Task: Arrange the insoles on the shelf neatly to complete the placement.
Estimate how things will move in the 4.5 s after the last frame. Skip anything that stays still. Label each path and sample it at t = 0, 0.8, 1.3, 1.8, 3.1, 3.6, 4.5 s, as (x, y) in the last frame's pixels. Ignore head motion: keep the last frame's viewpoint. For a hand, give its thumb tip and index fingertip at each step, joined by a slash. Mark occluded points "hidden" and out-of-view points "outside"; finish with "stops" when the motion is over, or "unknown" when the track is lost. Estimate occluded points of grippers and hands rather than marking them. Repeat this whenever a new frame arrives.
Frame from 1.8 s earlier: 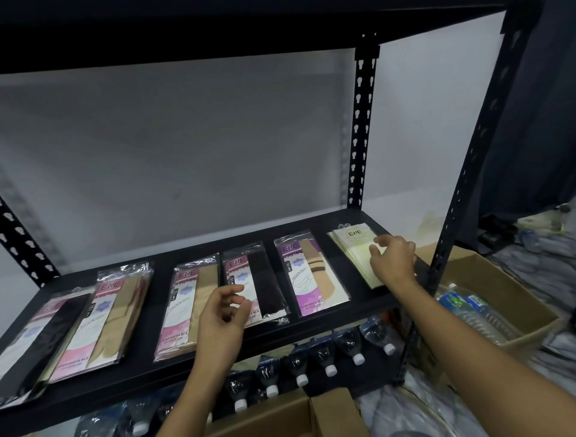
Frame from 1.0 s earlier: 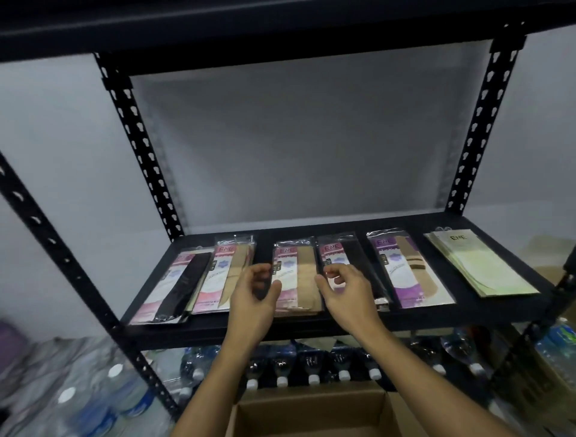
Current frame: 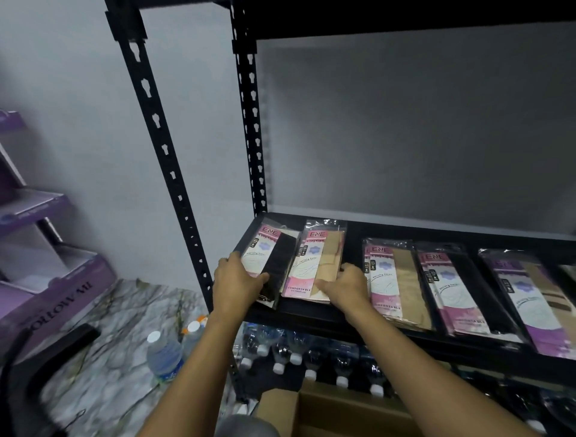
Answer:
black stocking pack with pink label: (268, 257) (311, 240) (325, 244) (318, 249) (399, 245) (461, 260) (459, 288)
beige stocking pack with pink label: (315, 261) (386, 245) (410, 258) (400, 278) hidden (398, 279) (398, 279)
left hand: (267, 274)/(243, 258) (302, 273)/(291, 257) (319, 275)/(306, 260) (311, 279)/(299, 264) (393, 287)/(373, 264) (413, 299)/(400, 278) (388, 304)/(381, 289)
right hand: (316, 283)/(326, 274) (404, 279)/(414, 260) (434, 289)/(437, 273) (418, 291)/(417, 286) (429, 279)/(442, 265) (499, 287)/(503, 277) (499, 296)/(506, 306)

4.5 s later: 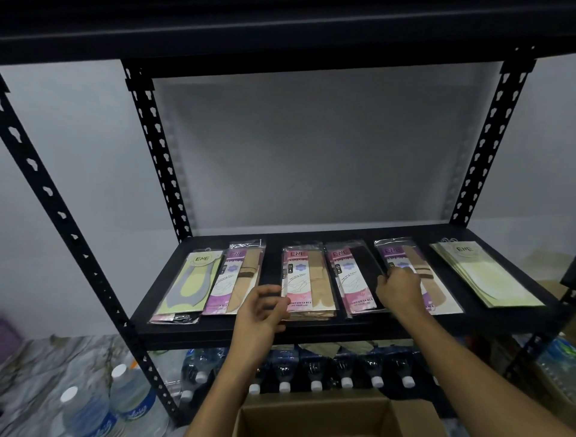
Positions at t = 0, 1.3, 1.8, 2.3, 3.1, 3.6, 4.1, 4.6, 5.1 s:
green pack with gray insole: (191, 282) (191, 281) (187, 282) (186, 272) (276, 262) (320, 261) (330, 264) (326, 267) (336, 268)
beige stocking pack with purple label: (235, 278) (231, 278) (232, 275) (245, 261) (343, 256) (385, 261) (415, 265) (415, 277) (426, 276)
left hand: (286, 301)/(281, 289) (182, 299)/(162, 291) (188, 297)/(175, 293) (178, 299)/(167, 289) (265, 299)/(253, 284) (306, 296)/(295, 281) (313, 299)/(302, 282) (310, 301)/(297, 285) (319, 303)/(307, 286)
right hand: (381, 277)/(389, 284) (231, 289)/(249, 293) (235, 292)/(249, 287) (258, 271)/(265, 261) (360, 279)/(372, 262) (398, 281)/(409, 268) (432, 275)/(440, 266) (434, 285)/(442, 283) (434, 265)/(435, 262)

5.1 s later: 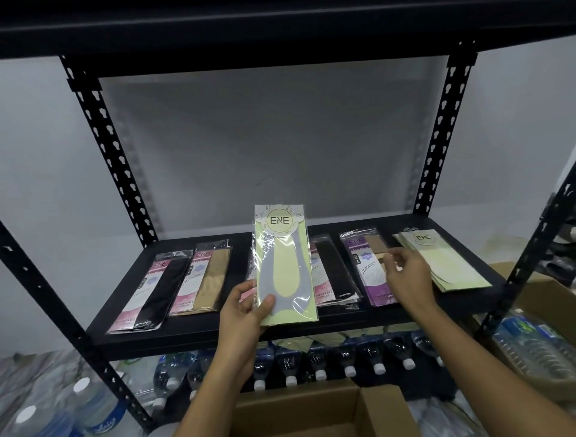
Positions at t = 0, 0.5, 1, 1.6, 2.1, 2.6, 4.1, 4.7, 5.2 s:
green pack with gray insole: (284, 263) (328, 254) (412, 240) (436, 259) stops
black stocking pack with pink label: (151, 292) (151, 292) (151, 292) (151, 292) (151, 292) (151, 292) (135, 291) (156, 266) (214, 252)
beige stocking pack with pink label: (201, 279) (201, 279) (201, 279) (201, 279) (201, 279) (201, 279) (200, 275) (232, 249) (296, 244)
left hand: (273, 299)/(262, 284) (322, 292)/(308, 274) (329, 287)/(317, 267) (313, 303)/(309, 283) (319, 304)/(313, 286) (279, 299)/(275, 283) (135, 309)/(113, 301) (145, 308)/(133, 291) (204, 297)/(194, 278)
right hand: (388, 255)/(389, 251) (346, 280)/(345, 276) (438, 256)/(436, 253) (461, 263)/(467, 267) (469, 264)/(469, 258) (335, 277)/(336, 269) (198, 291)/(207, 279) (235, 274)/(249, 253) (302, 273)/(316, 252)

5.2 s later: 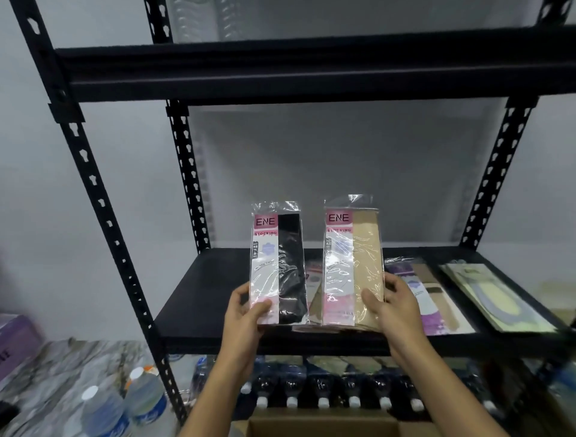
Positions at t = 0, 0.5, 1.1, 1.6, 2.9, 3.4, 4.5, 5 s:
black stocking pack with pink label: (277, 265) (289, 270) (247, 290) (243, 293) (370, 282) (370, 294) stops
beige stocking pack with pink label: (353, 265) (368, 272) (325, 281) (321, 290) (328, 286) (324, 288) (318, 287) (315, 289)
left hand: (269, 305)/(260, 286) (282, 308)/(273, 288) (238, 328)/(230, 309) (233, 329)/(224, 310) (341, 297)/(333, 282) (331, 312)/(322, 297) (311, 309)/(298, 299) (302, 308)/(295, 301)
right hand: (361, 293)/(374, 274) (381, 298)/(389, 283) (337, 293)/(338, 286) (330, 294)/(342, 298) (392, 292)/(397, 285) (398, 298)/(403, 299) (318, 306)/(338, 298) (315, 308)/(335, 300)

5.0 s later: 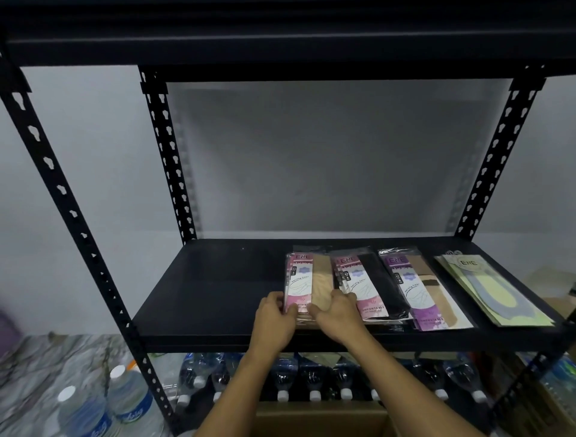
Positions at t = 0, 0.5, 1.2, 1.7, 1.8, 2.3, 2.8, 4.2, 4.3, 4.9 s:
black stocking pack with pink label: (369, 286) (369, 286) (369, 286) (369, 286) (369, 286) (369, 286) (369, 286) (364, 283) (364, 283) (350, 281)
beige stocking pack with pink label: (308, 283) (308, 286) (308, 285) (259, 278) (246, 276) (238, 270) stops
left hand: (293, 303)/(286, 296) (302, 305)/(295, 286) (302, 306)/(286, 287) (248, 303)/(242, 284) (234, 300)/(229, 283) (222, 291)/(218, 275) (224, 280)/(210, 262) (372, 312)/(359, 288) (371, 310)/(358, 288) (352, 308)/(342, 286)
right hand: (307, 304)/(329, 294) (307, 306)/(328, 284) (312, 307)/(327, 286) (260, 304)/(275, 283) (245, 301)/(261, 280) (233, 292)/(249, 275) (249, 283)/(271, 265) (379, 307)/(388, 285) (378, 306)/(387, 285) (359, 305)/(371, 284)

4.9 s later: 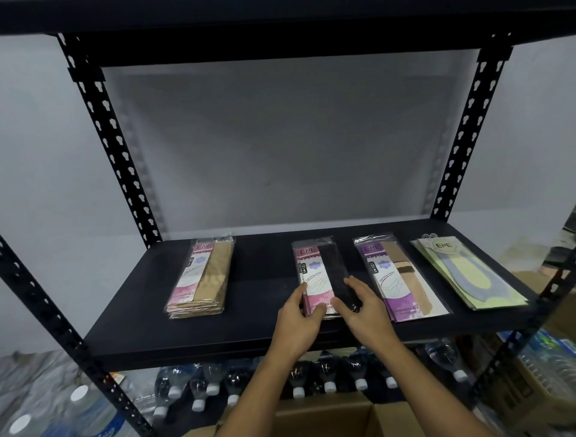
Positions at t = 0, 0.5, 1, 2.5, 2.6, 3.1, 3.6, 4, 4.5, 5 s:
beige stocking pack with purple label: (400, 278) (400, 278) (400, 278) (398, 277) (397, 278) (391, 275) (370, 271) (351, 268) (349, 264) (356, 262)
black stocking pack with pink label: (322, 275) (288, 276) (281, 268) stops
left hand: (323, 305)/(313, 281) (283, 304)/(275, 282) (271, 289)/(263, 270) (416, 317)/(393, 282) (425, 320)/(394, 279) (409, 319)/(391, 284) (384, 313)/(373, 283) (361, 306)/(351, 276) (356, 301)/(349, 274) (390, 297)/(381, 266)
right hand: (332, 300)/(344, 277) (293, 299)/(308, 277) (283, 288)/(299, 267) (421, 298)/(428, 281) (419, 300)/(427, 281) (417, 303)/(425, 283) (394, 298)/(402, 278) (372, 292)/(378, 274) (368, 288)/(374, 270) (408, 282)/(411, 265)

